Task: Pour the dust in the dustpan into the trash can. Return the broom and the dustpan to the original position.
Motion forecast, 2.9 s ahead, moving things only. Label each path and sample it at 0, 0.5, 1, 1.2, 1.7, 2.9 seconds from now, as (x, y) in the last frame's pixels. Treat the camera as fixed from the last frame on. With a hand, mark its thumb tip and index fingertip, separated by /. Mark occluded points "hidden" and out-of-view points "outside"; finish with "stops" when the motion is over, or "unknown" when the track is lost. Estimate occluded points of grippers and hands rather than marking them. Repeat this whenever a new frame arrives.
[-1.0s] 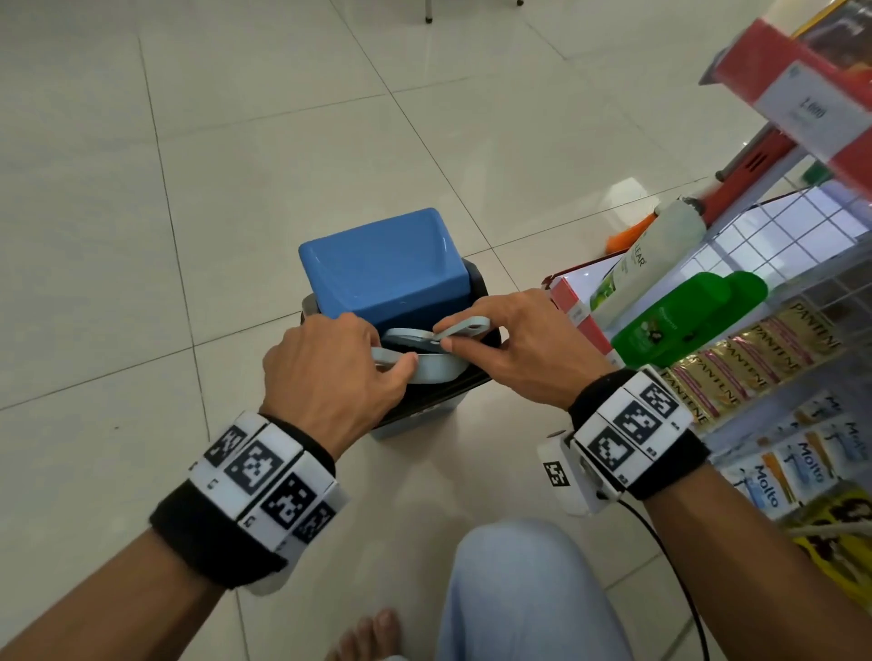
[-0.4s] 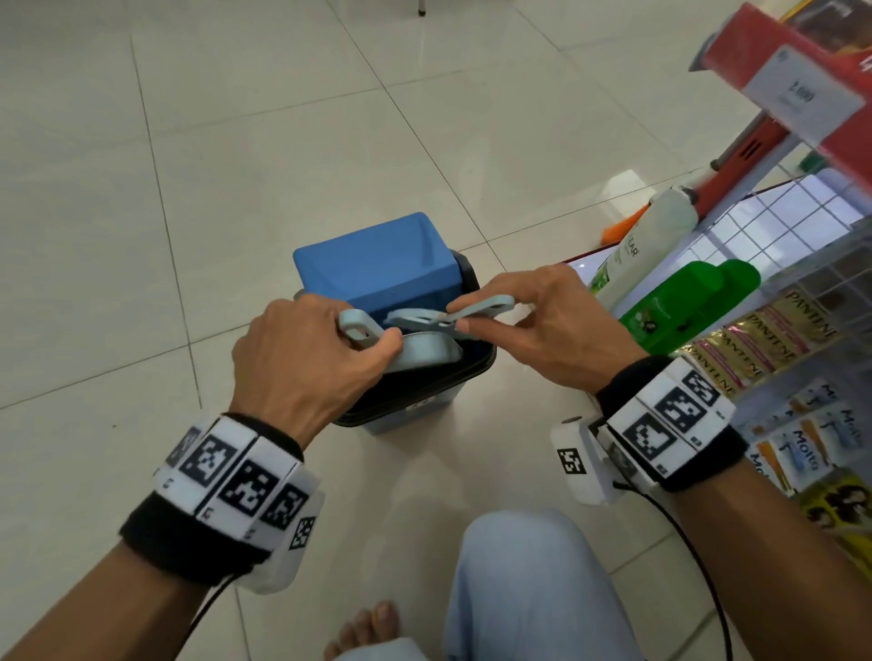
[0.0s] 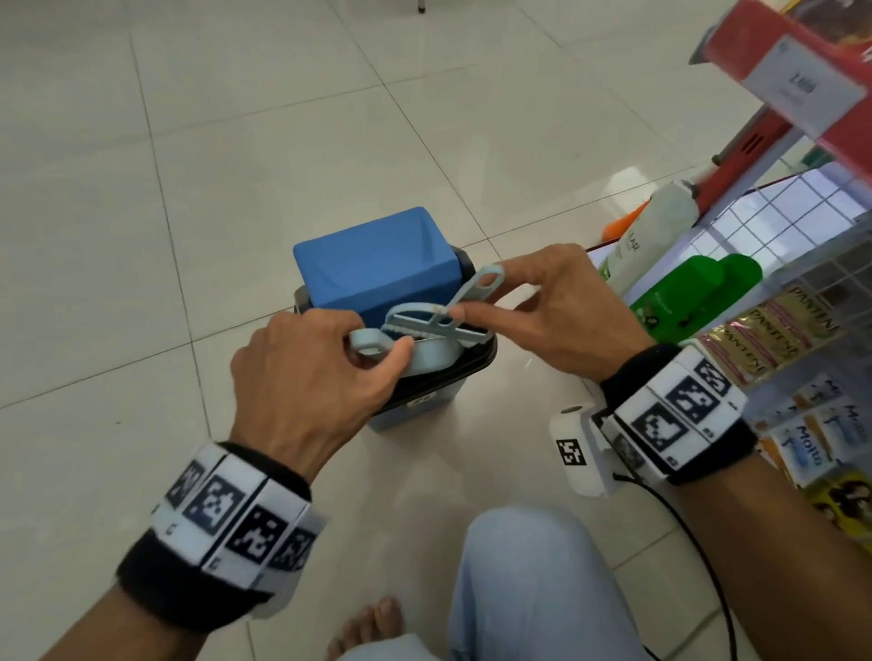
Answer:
light blue dustpan: (420, 353) (415, 358) (381, 388) (362, 401) (196, 484) (263, 473)
small light blue hand broom: (446, 315) (454, 315) (456, 285) (428, 298) (240, 456) (286, 460)
blue trash can swing lid: (379, 264) (382, 279) (375, 305) stops
left hand: (412, 336)/(359, 373) (401, 338)/(358, 373) (324, 374)/(326, 376) (293, 393)/(306, 383) (147, 423)/(147, 420) (239, 426)/(225, 409)
right hand: (458, 307)/(454, 301) (469, 302)/(467, 297) (490, 260)/(479, 255) (460, 263)/(448, 256) (217, 406)/(256, 416) (271, 419)/(291, 397)

